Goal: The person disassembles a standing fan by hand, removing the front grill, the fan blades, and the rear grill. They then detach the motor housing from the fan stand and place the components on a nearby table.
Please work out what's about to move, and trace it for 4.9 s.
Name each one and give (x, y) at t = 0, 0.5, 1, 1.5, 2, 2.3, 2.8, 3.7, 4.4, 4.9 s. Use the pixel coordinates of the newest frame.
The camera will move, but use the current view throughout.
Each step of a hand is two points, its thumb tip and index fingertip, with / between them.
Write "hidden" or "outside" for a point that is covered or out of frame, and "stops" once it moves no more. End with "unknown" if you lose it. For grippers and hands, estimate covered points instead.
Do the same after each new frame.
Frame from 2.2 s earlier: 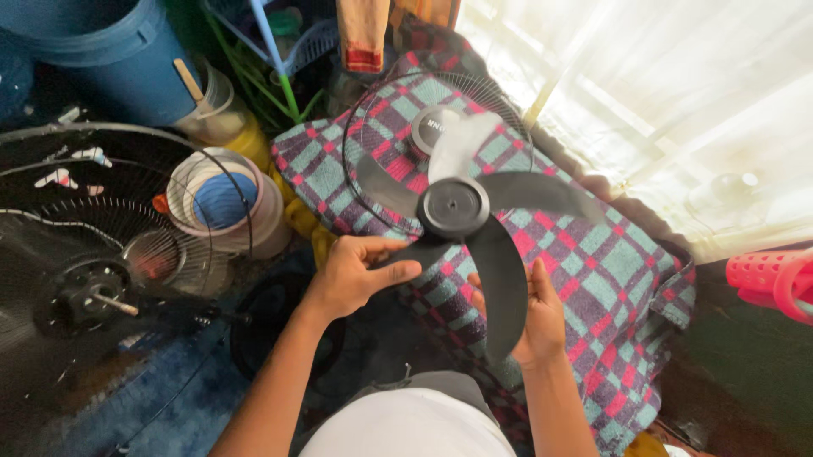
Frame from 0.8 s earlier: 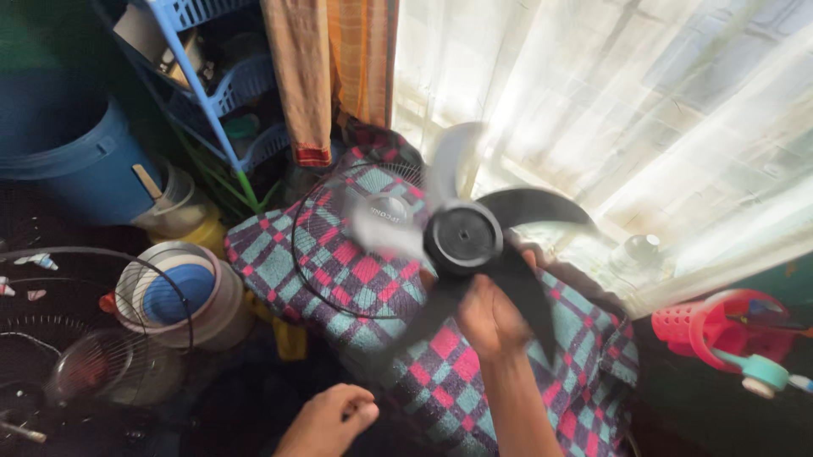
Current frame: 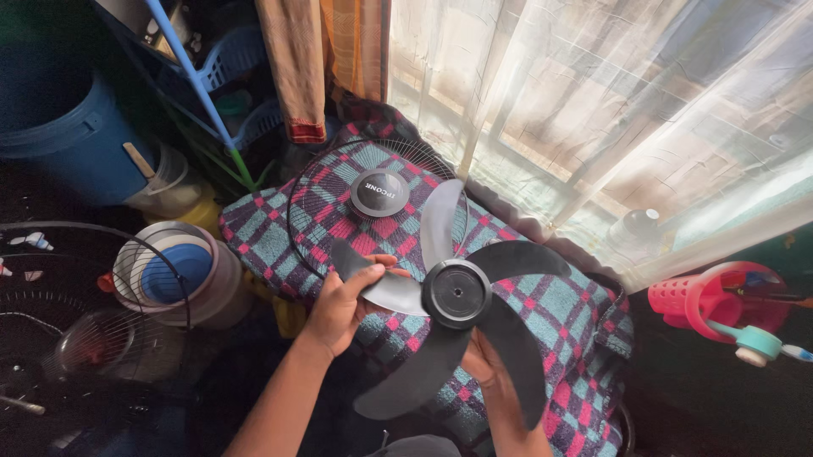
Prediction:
black five-blade fan propeller: (457, 292) (445, 319) (435, 333) (474, 203) (466, 237) (462, 277) (435, 282) (435, 273) (442, 261) (439, 272)
left hand: (377, 267)/(392, 259) (379, 267)/(387, 259) (354, 248)/(372, 253) outside (324, 293)/(372, 302) (357, 272)/(389, 266) (360, 315)/(374, 302) (357, 303)/(367, 290) (363, 322)/(378, 340) (353, 331)/(369, 347)
right hand: (480, 305)/(460, 298) (486, 331)/(466, 326) (474, 345)/(455, 340) (536, 247)/(492, 223) (578, 297)/(519, 261) (540, 312)/(482, 278) (477, 340)/(459, 324) (516, 328)/(479, 307) (487, 347)/(470, 346) (483, 355)/(468, 361)

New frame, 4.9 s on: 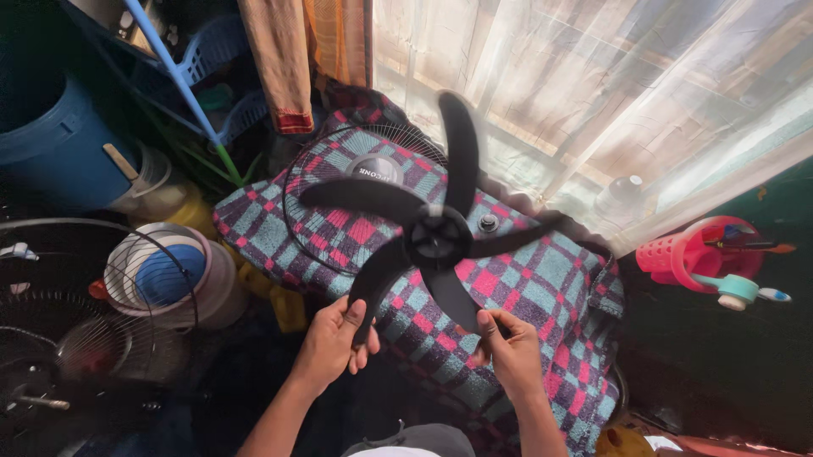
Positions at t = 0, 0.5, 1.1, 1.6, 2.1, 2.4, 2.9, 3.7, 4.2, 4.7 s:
black five-blade fan propeller: (437, 239) (430, 269) (445, 252) (432, 328) (442, 254) (439, 252) (447, 254) (524, 248) (499, 231) (499, 231)
left hand: (359, 300)/(375, 316) (352, 304)/(369, 319) (363, 308)/(377, 302) (337, 253)/(340, 214) (378, 313)/(394, 326) (367, 325)/(378, 327) (373, 333)/(379, 331) (481, 302)/(477, 298) (480, 277)/(466, 272) (373, 262)/(380, 264)
right hand: (485, 314)/(470, 322) (475, 322)/(465, 339) (511, 308)/(491, 299) (500, 359)/(481, 362) (493, 308)/(481, 307) (480, 328)/(463, 325) (490, 337)/(471, 342) (569, 301)/(558, 297) (572, 275)/(577, 273) (410, 241)/(399, 252)

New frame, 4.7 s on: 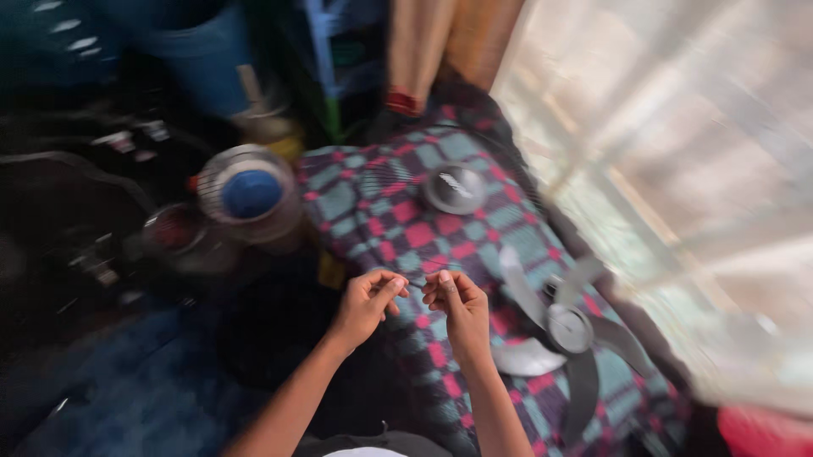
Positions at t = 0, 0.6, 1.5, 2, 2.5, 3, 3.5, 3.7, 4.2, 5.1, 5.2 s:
black wire rear grill with open hub: (89, 260) (89, 260) outside outside outside outside outside stops
black plastic grill lock nut: hidden (85, 251) (114, 252) (100, 252) (96, 252) (91, 256) (105, 243) (112, 239) (98, 251) (118, 250) (116, 248)
black fan motor on stand: (74, 254) (74, 254) (74, 254) (74, 254) (74, 254) (74, 254) (33, 229) (31, 228) (41, 231) (46, 233) (40, 233)
left hand: (398, 281)/(405, 285) (89, 296)/(90, 288) outside outside outside outside (4, 194)/(53, 190) (22, 198)/(60, 203) (28, 198)/(62, 205) (27, 194)/(66, 199) (22, 193)/(66, 202)
right hand: (444, 277)/(428, 283) (182, 272)/(183, 268) (89, 261)/(126, 234) (72, 266)/(110, 239) (70, 257)/(105, 237) (67, 263)/(103, 241) (81, 255)/(116, 228) (86, 256)/(120, 227) (80, 271)/(98, 236) (101, 250)/(138, 237) (102, 250)/(136, 234)

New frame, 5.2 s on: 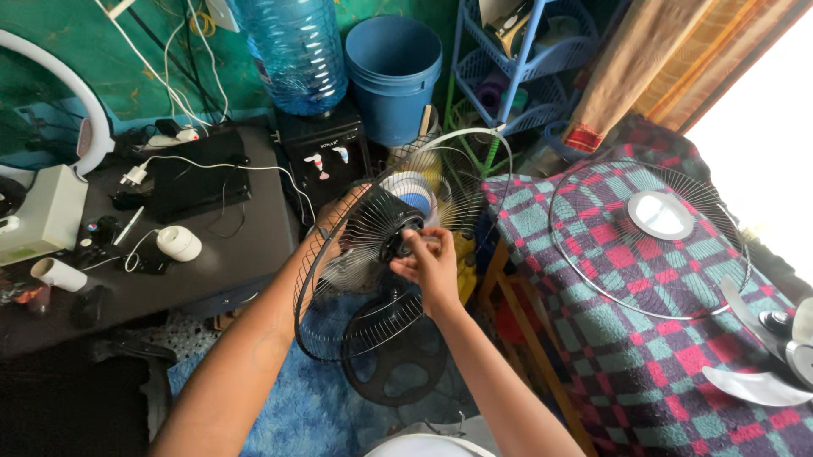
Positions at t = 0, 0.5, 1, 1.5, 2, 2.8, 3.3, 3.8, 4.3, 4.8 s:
black plastic grill lock nut: (409, 239) (408, 239) (414, 240) (416, 244) (419, 245) (419, 248) (437, 262) (503, 266) (650, 372) (806, 429)
black fan motor on stand: (382, 216) (383, 217) (388, 216) (391, 221) (394, 220) (390, 226) (386, 225) (370, 228) stops
left hand: (361, 187)/(373, 198) (362, 188)/(374, 200) (367, 188)/(376, 194) (371, 188)/(380, 196) (371, 188)/(379, 197) (368, 193)/(379, 202) (360, 190)/(372, 198) (381, 380)/(382, 389) (659, 364)/(660, 367) (793, 412)/(783, 412)
right hand: (409, 238)/(422, 231) (402, 264)/(404, 241) (407, 239)/(425, 228) (414, 238)/(428, 234) (419, 236)/(433, 232) (403, 251)/(433, 231) (418, 263)/(445, 241) (505, 264)/(517, 253) (677, 363)/(664, 347) (812, 445)/outside

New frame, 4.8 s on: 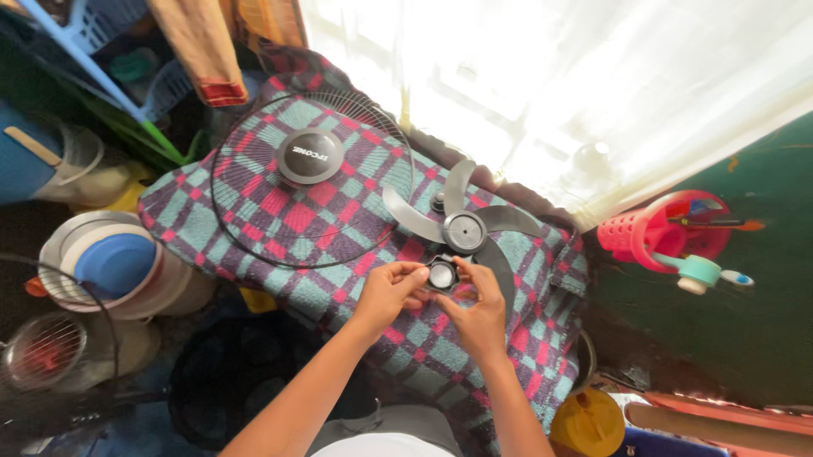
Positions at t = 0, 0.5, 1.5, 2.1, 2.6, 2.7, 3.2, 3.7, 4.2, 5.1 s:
black wire rear grill with open hub: (32, 368) (32, 368) (32, 368) (32, 368) (32, 368) (32, 368) outside outside (7, 411) (307, 248)
black plastic grill lock nut: (441, 274) (462, 232) (449, 224) stops
left hand: (424, 272)/(426, 271) (438, 252)/(440, 229) (246, 274)/(246, 263) outside unknown
right hand: (435, 296)/(455, 257) (455, 245)/(481, 219) (283, 246)/(287, 246) outside outside outside outside outside/(15, 270) (82, 269)/(107, 259) (429, 260)/(411, 258)

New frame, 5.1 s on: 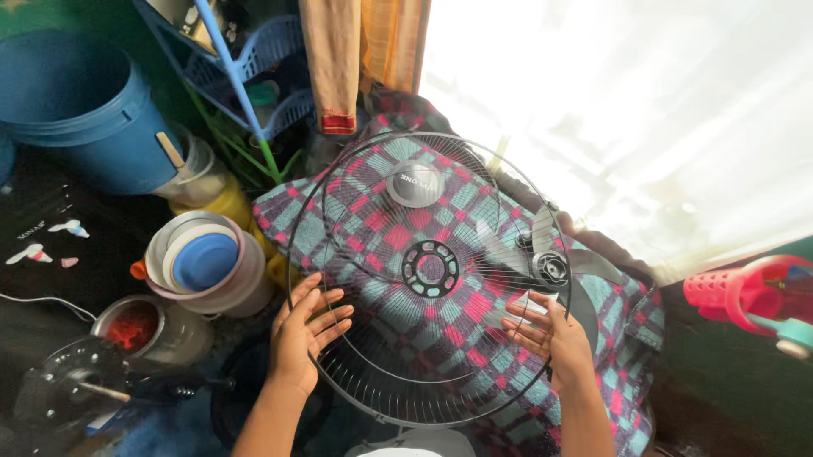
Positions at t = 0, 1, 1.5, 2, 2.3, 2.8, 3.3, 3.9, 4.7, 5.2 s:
black wire rear grill with open hub: (429, 269) (391, 82) (406, 231) (422, 181) (424, 180) (415, 181) (417, 179) (405, 179) stops
black fan motor on stand: (57, 381) (57, 381) (57, 381) (57, 381) (57, 381) (57, 381) (57, 381) (57, 381) (57, 381) (32, 351)
left hand: (309, 294)/(317, 279) (240, 198)/(223, 161) (263, 250)/(284, 269) (354, 211)/(330, 228) (365, 215)/(336, 228) (372, 218)/(329, 216) (432, 221)/(411, 188) (391, 236)/(386, 238) outside/(15, 450) outside/(7, 339)
right hand: (557, 301)/(532, 296) (513, 200)/(513, 217) (521, 281)/(505, 298) (506, 199)/(510, 219) (503, 196)/(513, 220) (494, 185)/(517, 172) (452, 199)/(464, 175) (425, 225)/(429, 224) (164, 346)/(165, 349) (136, 353)/(156, 377)

